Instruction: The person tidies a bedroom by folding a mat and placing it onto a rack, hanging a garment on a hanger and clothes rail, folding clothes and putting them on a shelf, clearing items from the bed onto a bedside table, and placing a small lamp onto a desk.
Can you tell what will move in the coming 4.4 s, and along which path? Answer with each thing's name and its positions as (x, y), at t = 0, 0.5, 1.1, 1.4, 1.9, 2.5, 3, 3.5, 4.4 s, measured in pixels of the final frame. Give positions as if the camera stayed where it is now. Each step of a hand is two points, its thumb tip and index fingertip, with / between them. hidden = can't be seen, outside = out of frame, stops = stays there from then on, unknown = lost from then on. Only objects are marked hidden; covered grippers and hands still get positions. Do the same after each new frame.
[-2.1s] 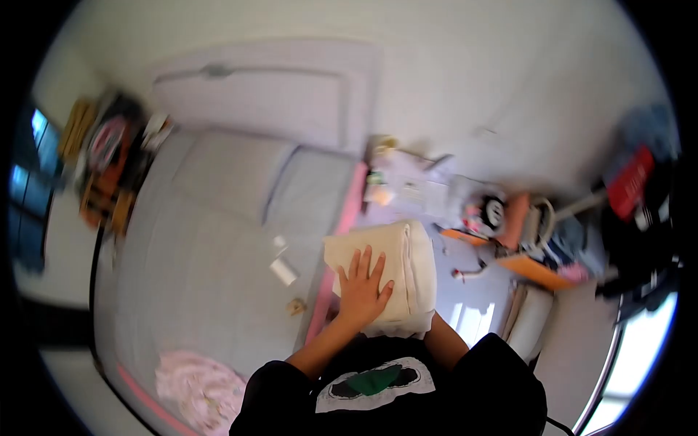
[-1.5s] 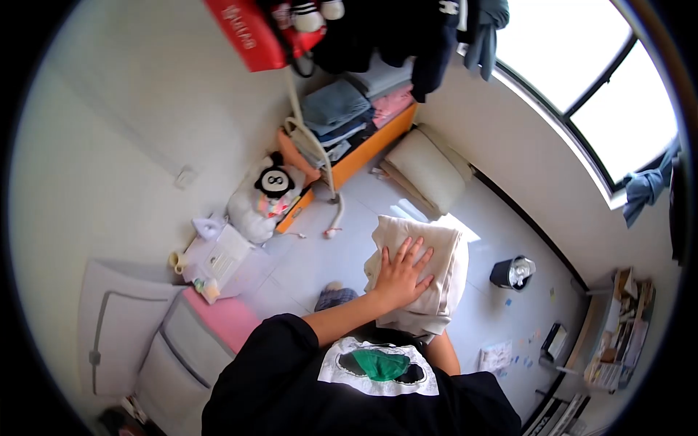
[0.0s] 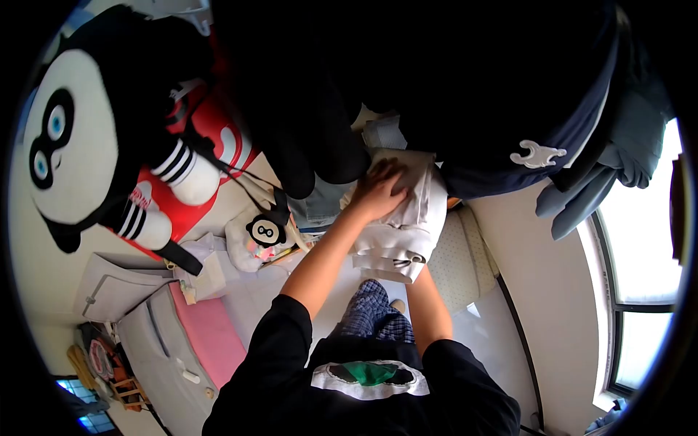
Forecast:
folded cream clothes: (401, 216) (358, 174) (354, 177) (354, 177) (353, 192) (335, 202) stops
left hand: (404, 191)/(403, 167) (357, 136)/(341, 115) (339, 172)/(329, 154) (343, 167)/(335, 150) (340, 188)/(331, 171) (354, 353)/(350, 345) (264, 407)/(263, 405) outside (209, 424)/(212, 424)
right hand: (404, 216)/(391, 216) (373, 172)/(362, 173) (381, 186)/(383, 187) (371, 213)/(375, 202) (396, 279)/(399, 265) (362, 355)/(361, 351) (299, 378)/(295, 371) (227, 423)/(225, 421) (199, 398)/(200, 398)

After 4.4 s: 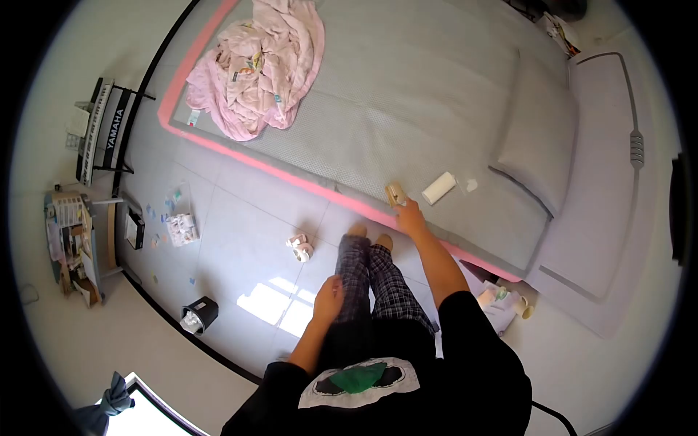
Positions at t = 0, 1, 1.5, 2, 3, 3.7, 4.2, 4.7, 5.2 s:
small beige socks: (396, 195) (423, 311) (364, 408) (322, 432) outside hidden hidden hidden hidden
left hand: (341, 285)/(339, 276) (438, 325)/(445, 313) outside/(372, 431) outside outside outside outside (293, 411)/(292, 405) (258, 352)/(263, 352)
right hand: (399, 215)/(397, 207) (434, 351)/(437, 349) (362, 435)/(365, 428) outside outside outside outside (327, 422)/(325, 422) (345, 388)/(343, 389)

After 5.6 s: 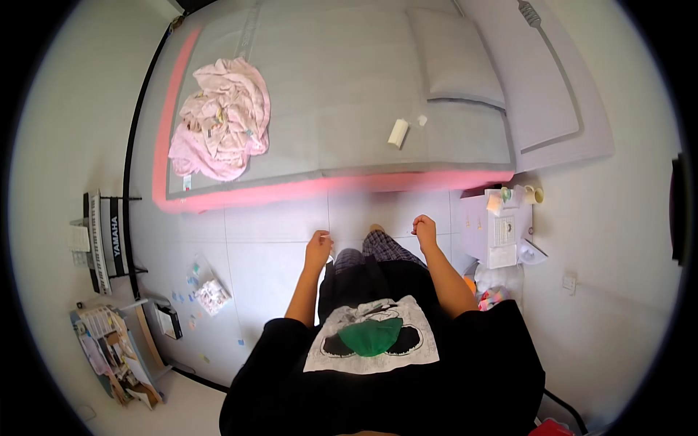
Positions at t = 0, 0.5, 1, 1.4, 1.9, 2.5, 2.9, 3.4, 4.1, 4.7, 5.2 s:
white roll: (398, 133) (398, 133) (400, 132) (394, 137) (405, 136) (512, 196) (538, 217) (532, 217) stops
clear plastic lid: (421, 121) (421, 121) (421, 121) (417, 118) (429, 124) hidden hidden hidden (506, 212) (496, 199) (495, 201)
left hand: (328, 238)/(327, 234) (398, 154)/(390, 133) (403, 141)/(391, 131) (402, 143)/(392, 136) (415, 142)/(404, 132) (505, 195)/(513, 185) (517, 219)/(524, 202) (493, 209)/(498, 196) (509, 203)/(507, 205) (487, 198)/(485, 198) (487, 195)/(486, 196)
right hand: (419, 226)/(414, 223) (420, 149)/(419, 146) (415, 129)/(418, 129) (413, 126)/(415, 122) (428, 130)/(430, 127) (521, 200)/(526, 201) (539, 215)/(546, 219) (530, 218)/(540, 219) (514, 214)/(512, 217) (502, 206)/(503, 206) (504, 215)/(505, 212)

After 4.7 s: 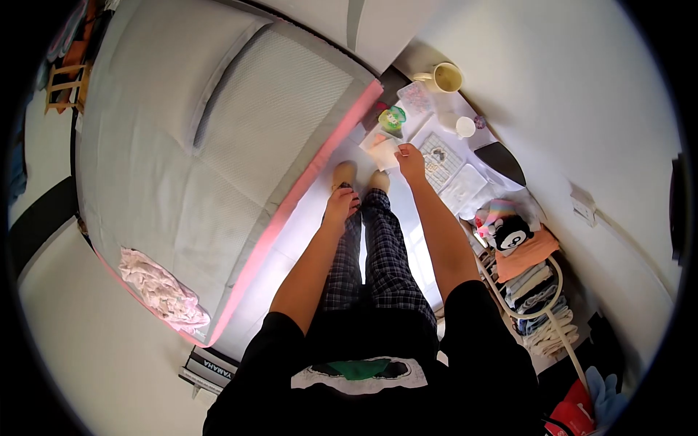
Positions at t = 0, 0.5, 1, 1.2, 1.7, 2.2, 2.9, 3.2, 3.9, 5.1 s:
small white astronaut lamp: hidden hidden (311, 281) (311, 281) (311, 281) (311, 281) (311, 281) (314, 280) (314, 326) (279, 422)
left hand: (351, 196)/(351, 190) (344, 199)/(346, 193) (271, 285)/(281, 282) (282, 322)/(290, 318) (289, 376)/(294, 372) (288, 388)/(289, 384) (319, 330)/(320, 330) (322, 341)/(321, 340) (329, 348)/(330, 349) outside/(289, 433)
right hand: (395, 154)/(398, 149) (404, 173)/(404, 164) (323, 249)/(319, 242) (282, 297)/(284, 293) (267, 319)/(272, 315) (258, 355)/(262, 352) (309, 311)/(300, 296) (317, 296)/(307, 283) (310, 342)/(308, 333) outside/(269, 430)

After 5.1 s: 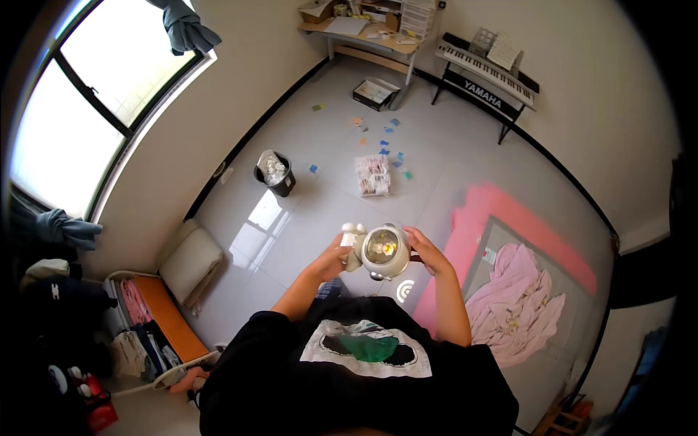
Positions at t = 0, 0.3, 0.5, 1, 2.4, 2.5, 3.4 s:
small white astronaut lamp: (377, 251) (345, 203) (333, 167) (342, 103) (348, 11) (337, 10) (321, 19)
left hand: (351, 250)/(355, 232) (321, 201)/(320, 191) (307, 162)/(306, 158) (306, 91)/(309, 93) (313, 22)/(315, 23) (316, 21)/(317, 22) (306, 28)/(307, 29)
right hand: (406, 237)/(401, 233) (355, 194)/(366, 179) (339, 154)/(348, 143) (344, 88)/(356, 83) (346, 5)/outside (337, 5)/outside (323, 15)/(321, 9)

